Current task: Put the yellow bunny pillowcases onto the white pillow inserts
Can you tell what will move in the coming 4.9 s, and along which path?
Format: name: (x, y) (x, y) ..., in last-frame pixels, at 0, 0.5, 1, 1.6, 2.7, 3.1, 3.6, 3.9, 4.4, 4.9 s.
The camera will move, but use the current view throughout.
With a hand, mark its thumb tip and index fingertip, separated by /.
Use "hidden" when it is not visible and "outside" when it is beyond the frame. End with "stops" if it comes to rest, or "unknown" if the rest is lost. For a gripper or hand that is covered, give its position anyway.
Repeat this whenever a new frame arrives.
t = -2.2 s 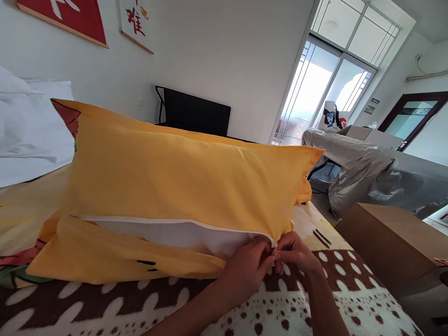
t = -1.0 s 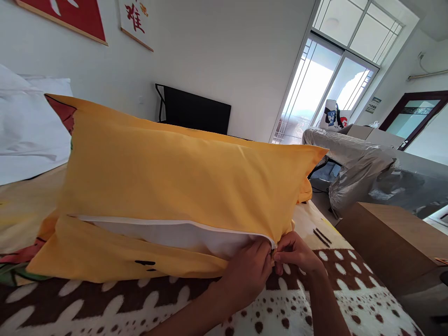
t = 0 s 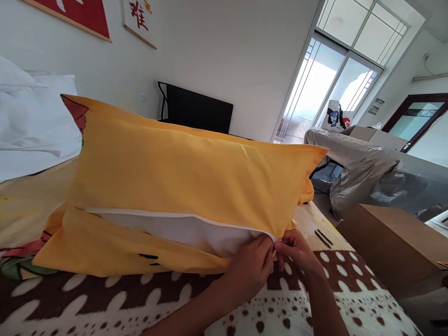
left hand: (272, 251)/(273, 262) (269, 258)/(270, 260) (271, 255)/(269, 263) (268, 243)/(268, 248) (260, 239)/(263, 245) (258, 244)/(263, 251) (260, 240)/(262, 245) (250, 239)/(259, 237) (252, 243)/(260, 246) (268, 245)/(263, 245)
right hand: (275, 245)/(272, 254) (276, 247)/(280, 262) (277, 247)/(282, 260) (276, 241)/(270, 238) (285, 235)/(279, 228) (270, 242)/(266, 233) (272, 236)/(268, 236) (272, 237)/(268, 237) (271, 241)/(268, 242) (273, 240)/(270, 242)

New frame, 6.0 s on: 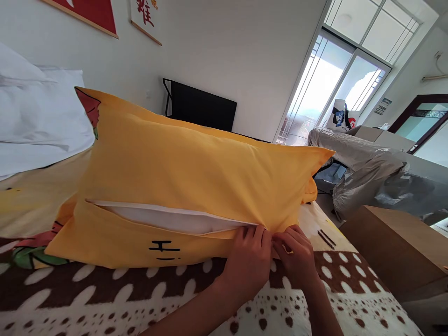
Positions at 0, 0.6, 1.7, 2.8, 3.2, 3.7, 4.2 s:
pillow in yellow bunny pillowcase: (194, 189) (191, 189) (185, 198) (183, 198) (184, 195) (198, 196) (200, 196)
left hand: (263, 246)/(266, 247) (250, 235)/(253, 238) (198, 247)/(207, 252) (111, 250)/(135, 246) (125, 232)/(136, 240) (89, 217)/(93, 230) (100, 215)/(100, 227)
right hand: (276, 238)/(274, 244) (277, 234)/(278, 238) (219, 237)/(213, 242) (186, 232)/(179, 236) (161, 234)/(157, 238) (167, 229)/(160, 229) (169, 228)/(163, 229)

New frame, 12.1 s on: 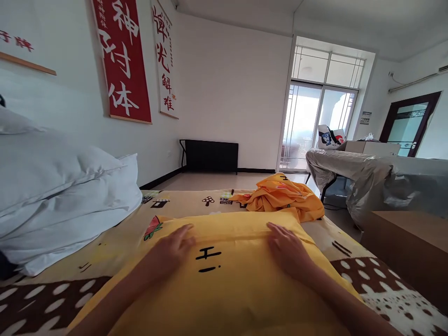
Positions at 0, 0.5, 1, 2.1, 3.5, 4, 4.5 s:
pillow in yellow bunny pillowcase: (230, 273) (227, 261) (225, 264) (227, 268) (227, 268) (227, 272) (228, 272)
left hand: (191, 236)/(191, 227) (228, 238)/(230, 229) (228, 243)/(228, 229) (232, 242)/(229, 228) (220, 252)/(227, 231) (143, 273)/(148, 252) (138, 270)/(146, 246)
right hand: (273, 238)/(267, 225) (231, 241)/(229, 230) (249, 238)/(245, 225) (296, 232)/(289, 225) (287, 250)/(271, 229) (305, 256)/(299, 236) (309, 247)/(299, 233)

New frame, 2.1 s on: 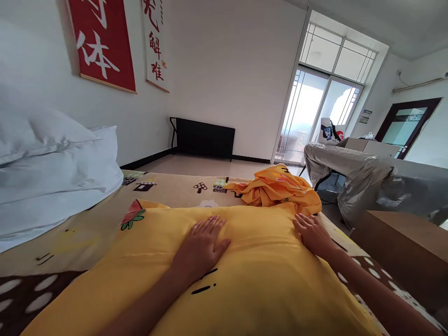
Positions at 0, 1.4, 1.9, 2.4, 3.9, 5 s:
pillow in yellow bunny pillowcase: (221, 267) (220, 268) (220, 270) (223, 276) (225, 271) (214, 262)
left hand: (228, 239)/(224, 222) (213, 250)/(222, 226) (115, 272)/(123, 246) (104, 275)/(118, 243) (192, 254)/(214, 233) unknown
right hand: (297, 230)/(289, 221) (286, 249)/(271, 225) (303, 254)/(299, 233) (313, 248)/(302, 233) (314, 251)/(295, 233) (285, 217)/(282, 218)

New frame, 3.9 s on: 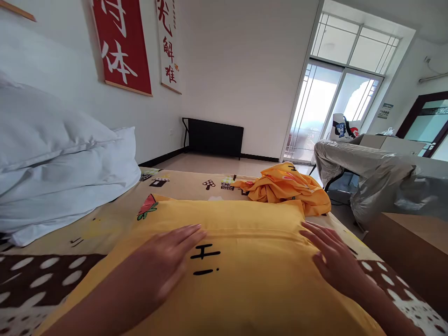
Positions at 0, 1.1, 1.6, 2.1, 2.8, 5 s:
pillow in yellow bunny pillowcase: (227, 263) (221, 255) (219, 236) (216, 189) (221, 245) (215, 250)
right hand: (319, 250)/(299, 231) (291, 215)/(289, 216) unknown

